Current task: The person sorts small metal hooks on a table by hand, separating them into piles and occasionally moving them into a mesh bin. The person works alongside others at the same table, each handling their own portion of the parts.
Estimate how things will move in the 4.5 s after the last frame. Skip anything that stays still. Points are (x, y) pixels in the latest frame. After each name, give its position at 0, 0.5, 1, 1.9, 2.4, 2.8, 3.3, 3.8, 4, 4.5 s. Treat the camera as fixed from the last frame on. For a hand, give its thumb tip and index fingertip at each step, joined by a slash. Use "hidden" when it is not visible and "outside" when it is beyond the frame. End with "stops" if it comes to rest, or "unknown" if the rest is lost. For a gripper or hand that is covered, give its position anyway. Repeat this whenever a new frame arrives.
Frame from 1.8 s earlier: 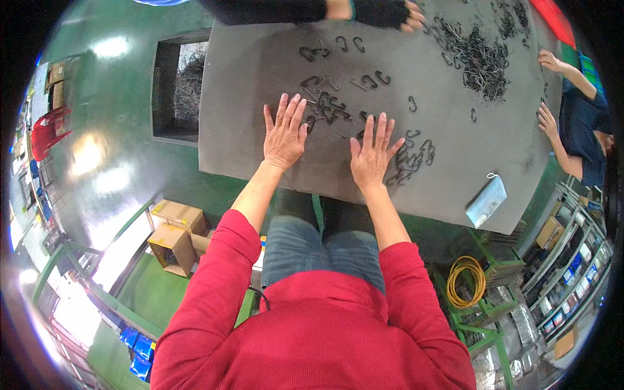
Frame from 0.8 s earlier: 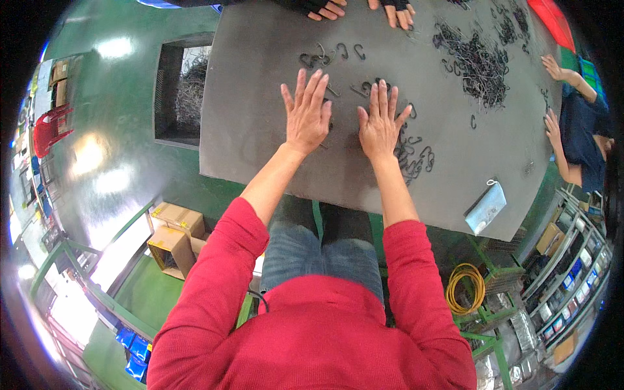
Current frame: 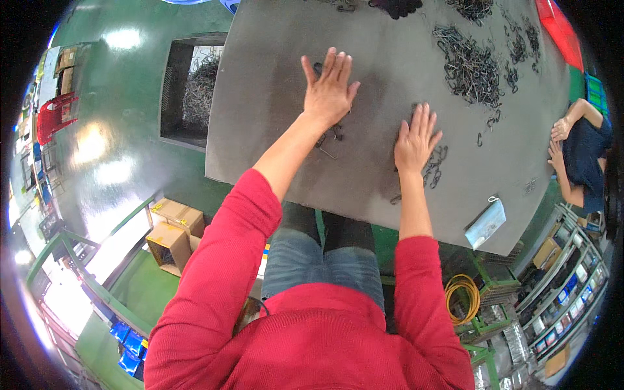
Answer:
left hand: (355, 83)/(346, 57) (359, 92)/(351, 62) (313, 125)/(307, 97) (282, 115)/(278, 105) (277, 112)/(271, 107) (315, 136)/(308, 133) (314, 138)/(310, 133) (331, 159)/(326, 132) (360, 127)/(367, 102) (251, 87)/(243, 66)
right hand: (403, 122)/(418, 105) (368, 65)/(378, 43) (323, 84)/(319, 62) (351, 108)/(353, 98) (344, 147)/(343, 128) (363, 123)/(363, 104) (368, 147)/(372, 126) (358, 146)/(367, 123) (386, 143)/(397, 124) (363, 153)/(377, 132)

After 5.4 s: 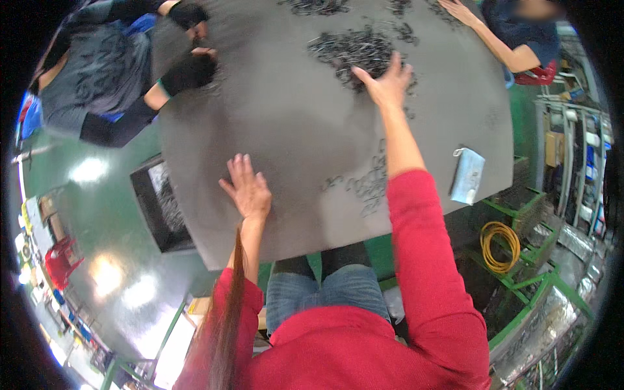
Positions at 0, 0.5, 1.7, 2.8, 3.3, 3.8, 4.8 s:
large tangle of metal hooks: (357, 53) (316, 64) (351, 69) (294, 89) (295, 84) (303, 94) (291, 86)
small clump of metal hooks: hidden hidden hidden (258, 134) (278, 121) (255, 131) (249, 152)
left hand: (257, 176)/(244, 156) (259, 177)/(247, 158) (312, 99)/(297, 74) (257, 144)/(243, 131) (282, 130)/(277, 119) (246, 131)/(247, 129) (236, 170)/(231, 154)
right hand: (355, 71)/(396, 54) (322, 81)/(321, 65) (374, 63)/(382, 36) (273, 82)/(266, 64) (296, 57)/(294, 42) (311, 70)/(313, 56) (278, 155)/(275, 135)

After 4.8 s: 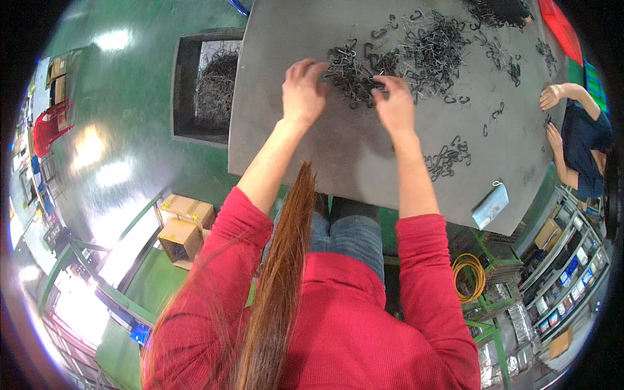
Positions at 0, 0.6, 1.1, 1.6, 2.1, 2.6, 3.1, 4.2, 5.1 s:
small clump of metal hooks: (351, 74) (323, 83) (320, 84) (330, 90) (328, 88) (332, 89) (318, 86) (318, 86) (305, 89)
left hand: (322, 83)/(325, 65) (292, 87)/(298, 81) (279, 99)/(279, 86) (311, 68)/(309, 58) (303, 76)/(307, 72) (319, 85)/(312, 82) (297, 90)/(300, 94) (324, 134)/(320, 126) (273, 88)/(268, 86)
right hand: (371, 93)/(378, 74) (350, 92)/(351, 81) (351, 69)/(351, 63) (357, 82)/(356, 81) (383, 78)/(382, 75) (369, 103)/(372, 97) (382, 118)/(389, 115) (363, 116)/(368, 116) (305, 82)/(309, 75)

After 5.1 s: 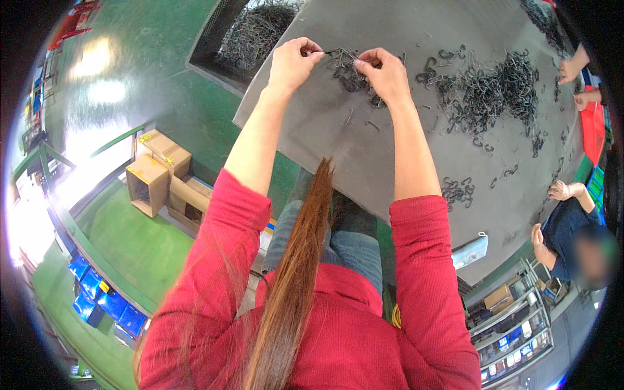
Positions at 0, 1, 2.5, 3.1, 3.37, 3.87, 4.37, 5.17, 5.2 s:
small clump of metal hooks: (351, 70) (352, 74) (376, 71) (369, 72) stops
handful of black hooks: hidden hidden hidden hidden (398, 104) (408, 93) (406, 62) (362, 70) (358, 68)
few black hooks: hidden hidden hidden hidden (341, 84) (331, 76) (340, 53) (296, 64) (294, 64)
left hand: (322, 54)/(316, 51) (329, 65)/(331, 69) (373, 84)/(370, 78) (364, 94)/(359, 83) (344, 90)/(339, 85) (331, 71)/(334, 72) (351, 53)/(349, 50) (307, 50)/(310, 49) (293, 47)/(300, 47)
right hand: (357, 63)/(363, 58) (355, 74)/(367, 72) (404, 109)/(407, 103) (393, 104)/(393, 104) (387, 86)/(387, 88) (414, 81)/(411, 82) (398, 66)/(404, 59) (353, 73)/(354, 67) (349, 73)/(350, 65)

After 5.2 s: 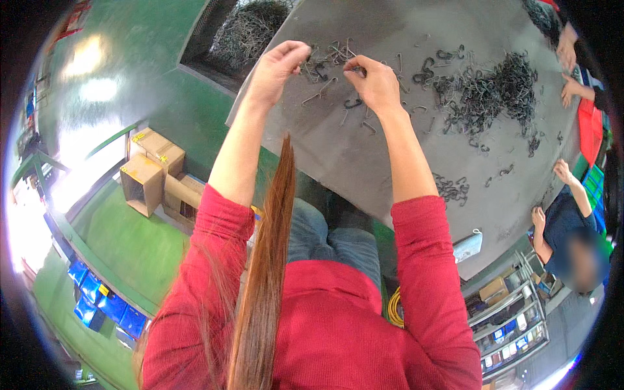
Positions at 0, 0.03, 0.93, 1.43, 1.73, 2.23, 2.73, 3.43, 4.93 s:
small clump of metal hooks: (327, 60) (327, 60) (327, 60) (327, 60) (327, 60) (327, 60) (362, 72) (305, 53) hidden
handful of black hooks: (359, 71) (354, 69) (361, 80) (368, 107) (410, 176) (428, 185) (428, 185) hidden hidden
few black hooks: (291, 65) (289, 66) (287, 116) (282, 118) (274, 121) hidden hidden hidden hidden
left hand: (302, 50)/(305, 49) (288, 47)/(295, 47) (296, 112)/(287, 106) (293, 123)/(287, 106) (285, 123)/(279, 113) (393, 183)/(398, 168) (410, 114)/(420, 90) (330, 111)/(330, 81) (278, 58)/(278, 32)
right hand: (349, 74)/(351, 66) (345, 73)/(346, 65) (353, 62)/(353, 64) (364, 109)/(369, 103) (406, 174)/(410, 166) (392, 122)/(404, 99) (462, 154)/(469, 136) (379, 55)/(379, 37) (441, 118)/(458, 112)

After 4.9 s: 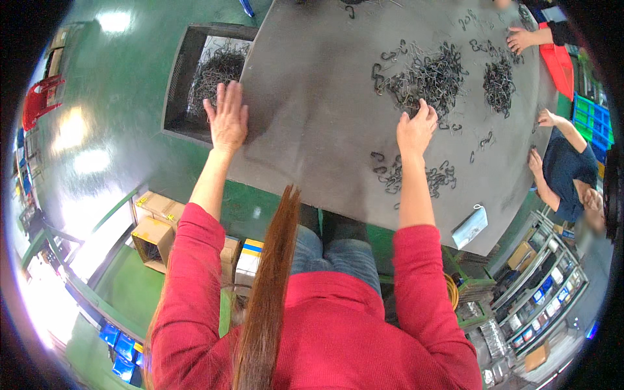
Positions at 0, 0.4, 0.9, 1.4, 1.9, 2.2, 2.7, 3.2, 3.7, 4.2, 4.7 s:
small bunch of mixed hooks: (409, 101) (347, 100) (338, 94) (342, 97) (313, 95) (318, 104) (326, 120) (298, 106) (318, 112) (325, 108) (299, 112)
left hand: (245, 107)/(239, 85) (286, 91)/(279, 66) (300, 89)/(291, 66) stops
right hand: (404, 114)/(418, 102) (377, 86)/(398, 71) (340, 110)/(352, 88) (372, 94)/(379, 78) (319, 121)/(321, 95) (371, 110)/(392, 94) (360, 103)/(370, 83) (379, 62)/(376, 43) (338, 136)/(353, 109) (375, 147)/(379, 127) (339, 87)/(344, 81)

